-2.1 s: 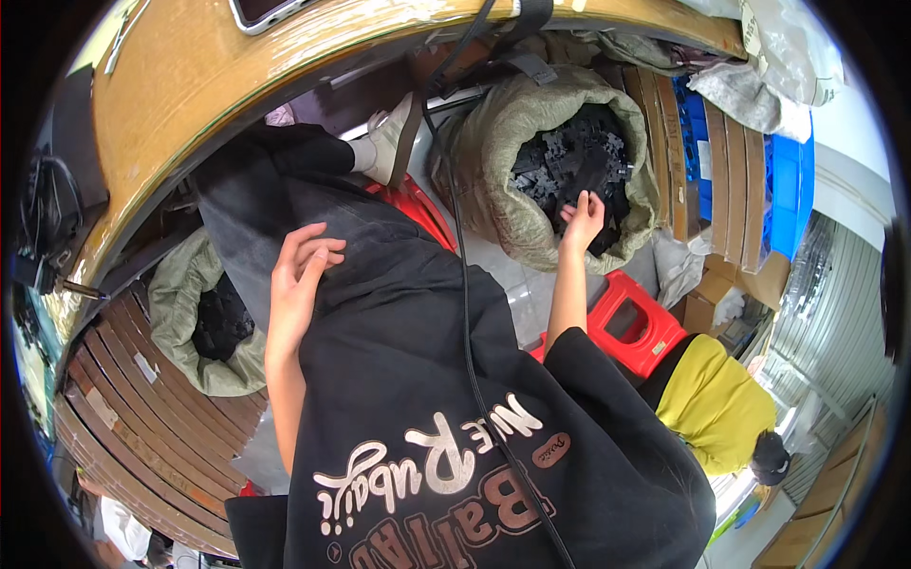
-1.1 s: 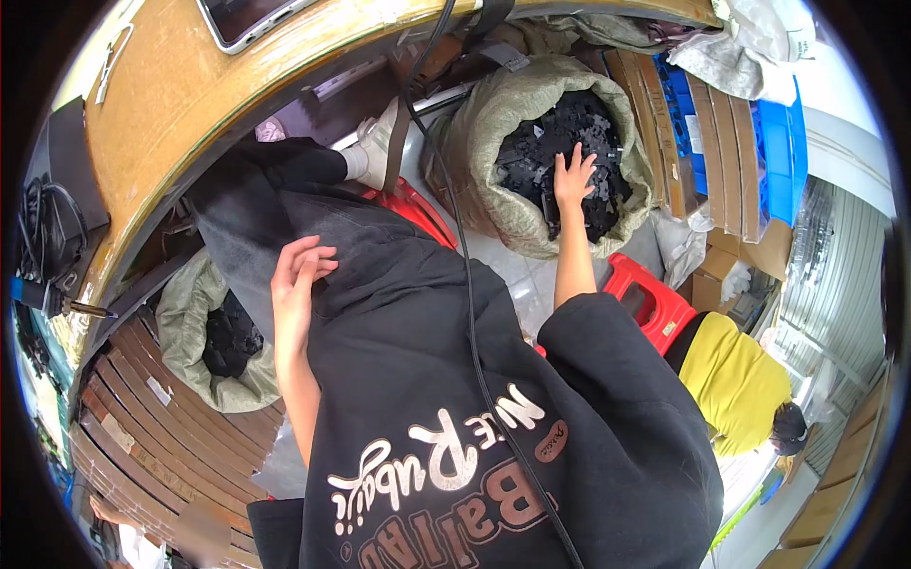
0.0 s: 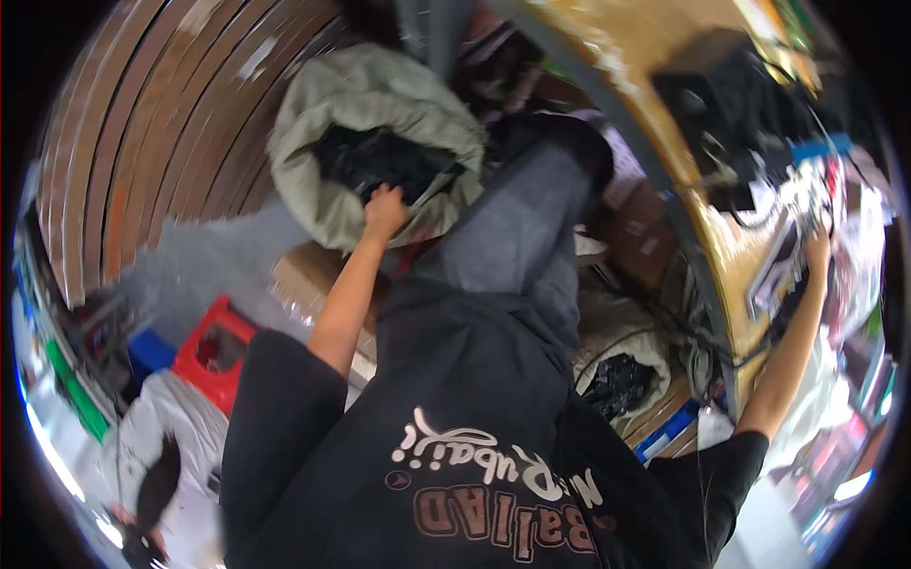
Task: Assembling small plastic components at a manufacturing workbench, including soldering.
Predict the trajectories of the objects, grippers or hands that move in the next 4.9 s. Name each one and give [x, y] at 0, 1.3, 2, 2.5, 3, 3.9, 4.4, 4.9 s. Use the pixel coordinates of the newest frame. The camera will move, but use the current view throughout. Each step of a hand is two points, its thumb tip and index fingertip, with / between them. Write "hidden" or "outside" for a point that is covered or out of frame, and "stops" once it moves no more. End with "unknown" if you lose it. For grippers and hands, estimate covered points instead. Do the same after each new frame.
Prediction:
black plastic toy car chassis: hidden [351, 170] [573, 314] [573, 321] [587, 342] [593, 334] stops
small silver trim piece: hidden hidden [626, 315] [643, 319] [649, 317] [625, 326] [621, 331] [620, 331]
left hand: [398, 206]/[397, 195] [326, 173]/[322, 172] [593, 275]/[611, 286] [591, 323]/[595, 302] [601, 344]/[605, 321] [601, 347]/[603, 329] [600, 341]/[589, 332] [597, 341]/[585, 331]
right hand: [808, 231]/[814, 215] [818, 297]/[823, 289] [626, 320]/[638, 315] [639, 326]/[652, 319] [646, 321]/[657, 316] [631, 329]/[648, 316] stops

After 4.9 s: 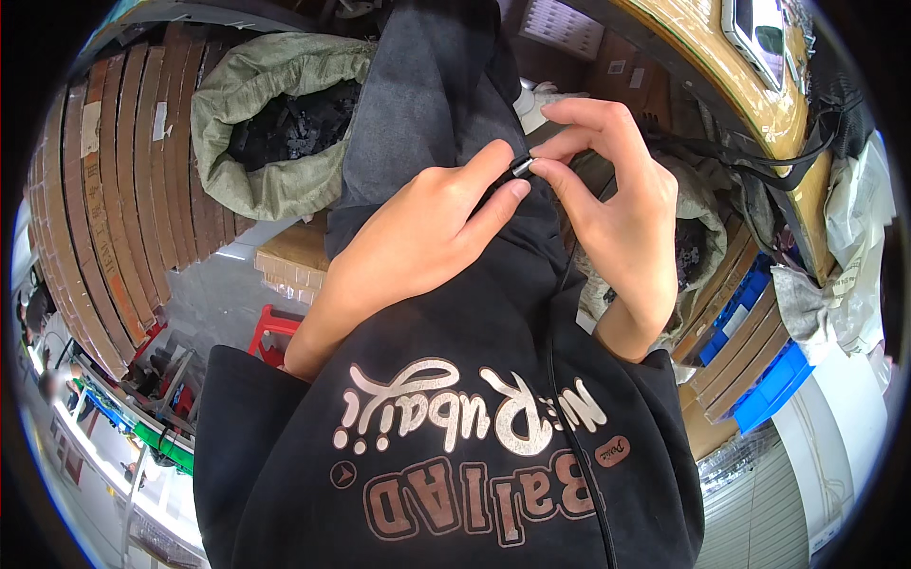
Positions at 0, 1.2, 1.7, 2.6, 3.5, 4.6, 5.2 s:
black plastic toy car chassis: [498, 188] [396, 121] [387, 64] [387, 56] [443, 78] hidden hidden
left hand: [513, 195]/[496, 186] [405, 77]/[393, 43] [388, 20]/[372, 0] [386, 11]/outside [444, 45]/[431, 23] [353, 108]/[360, 98] unknown
right hand: [556, 162]/[560, 116] [484, 83]/[466, 71] [422, 116]/[432, 100] [418, 110]/[430, 91] [463, 130]/[467, 114] [812, 268]/[816, 260] unknown

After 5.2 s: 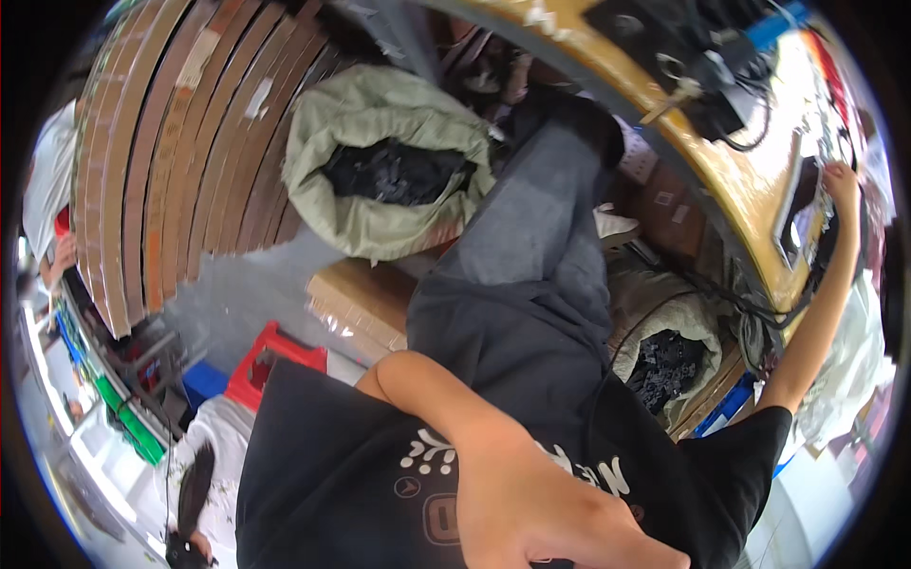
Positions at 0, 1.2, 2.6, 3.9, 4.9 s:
left hand: outside [379, 174]/[359, 169] [631, 304]/[629, 281] [632, 324]/[643, 299] [633, 319]/[648, 296]
right hand: [824, 167]/[825, 168] [866, 263]/[868, 252] [662, 306]/[673, 294] [655, 305]/[668, 296] [655, 299]/[665, 288]

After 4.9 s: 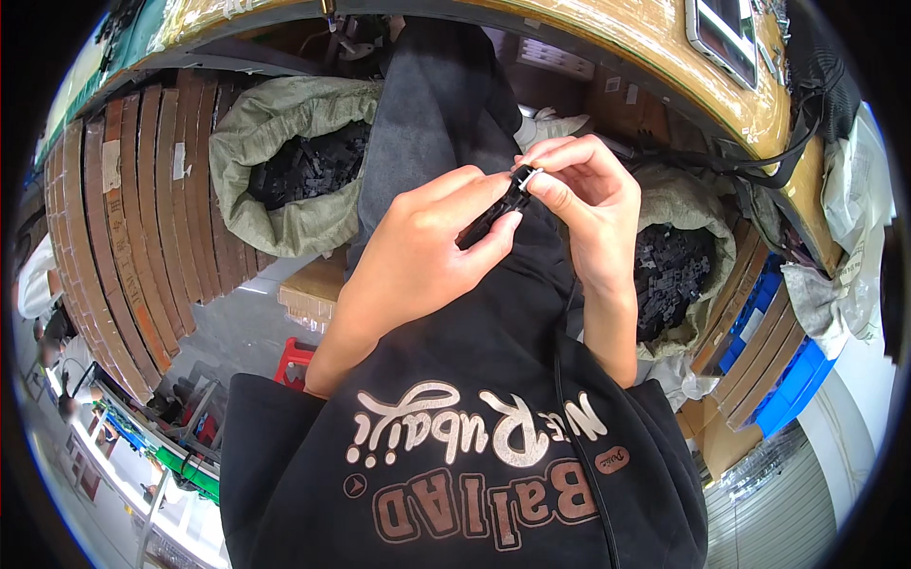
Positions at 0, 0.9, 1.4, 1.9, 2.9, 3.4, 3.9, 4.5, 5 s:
black plastic toy car chassis: [491, 216] [422, 230] [410, 154] [378, 128] [373, 115] [366, 116] [605, 181] [680, 278] hidden
small silver trim piece: [530, 178] [489, 175] hidden hidden hidden hidden hidden hidden hidden
left hand: [511, 221]/[519, 184] [429, 191]/[481, 198] [414, 113]/[400, 94] [379, 79]/[365, 63] [373, 61]/[361, 52] [367, 60]/[358, 47] [483, 136]/[491, 134] [414, 126]/[425, 129] [416, 126]/[428, 128]
right hand: [532, 184]/[543, 164] [496, 181]/[479, 169] [431, 190]/[423, 179] [397, 159]/[390, 151] [390, 142]/[384, 136] [378, 144]/[375, 136] [590, 207]/[601, 203] [674, 277]/[677, 286] [673, 246]/[689, 249]

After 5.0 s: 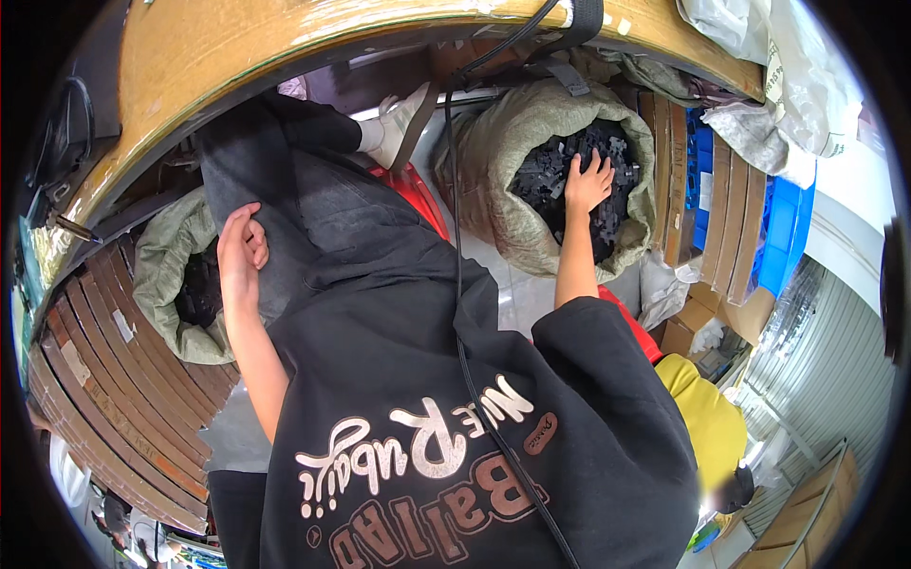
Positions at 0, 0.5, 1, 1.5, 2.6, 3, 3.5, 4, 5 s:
black plastic toy car chassis: hidden hidden hidden hidden [196, 297] [194, 312] [247, 325] [289, 344] [250, 299]
small silver trim piece: hidden hidden hidden hidden hidden hidden [271, 245] [279, 278] hidden
left hand: [244, 213]/[257, 206] [241, 209]/[256, 201] [204, 262]/[211, 256] [268, 275]/[258, 275] [199, 286]/[193, 296] [165, 318]/[190, 266] [229, 311]/[299, 309] [290, 337]/[342, 310] [221, 265]/[238, 230]
right hand: [576, 157]/[596, 150] [602, 188]/[615, 193] outside unknown

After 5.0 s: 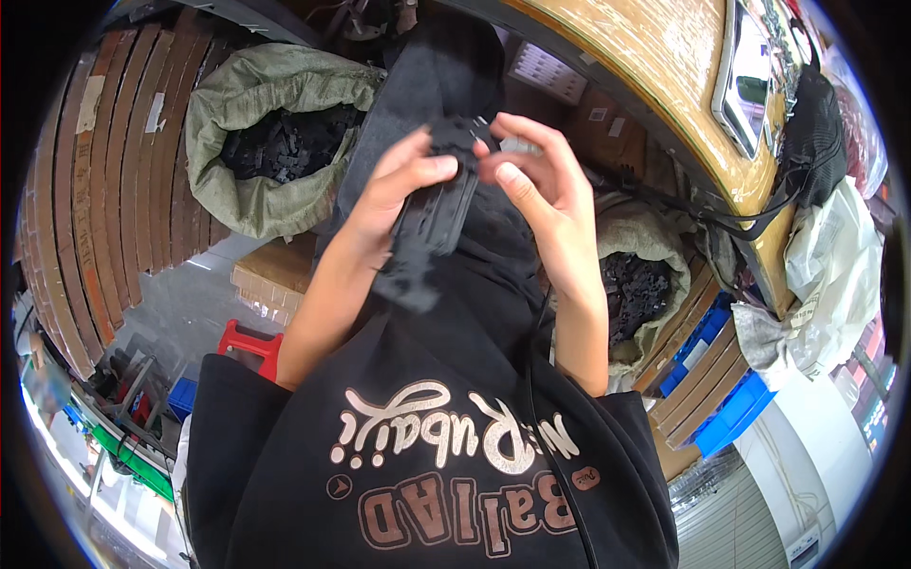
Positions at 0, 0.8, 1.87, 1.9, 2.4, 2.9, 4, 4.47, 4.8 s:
black plastic toy car chassis: [434, 211] [430, 114] [425, 98] [424, 98] [538, 185] [634, 303] hidden hidden hidden
left hand: [446, 160]/[474, 146] [433, 56]/[418, 36] [434, 44]/[422, 20] [434, 44]/[422, 19] [457, 155]/[446, 156] [448, 134]/[440, 139] [326, 127]/[336, 130] [280, 154]/[271, 153] [273, 127]/[271, 132]
right hand: [499, 169]/[505, 127] [452, 147]/[448, 136] [446, 130]/[442, 118] [446, 130]/[442, 118] [540, 221]/[557, 203] [631, 306]/[633, 312] [792, 87]/[795, 81] [795, 94]/[791, 87] [793, 94]/[788, 87]

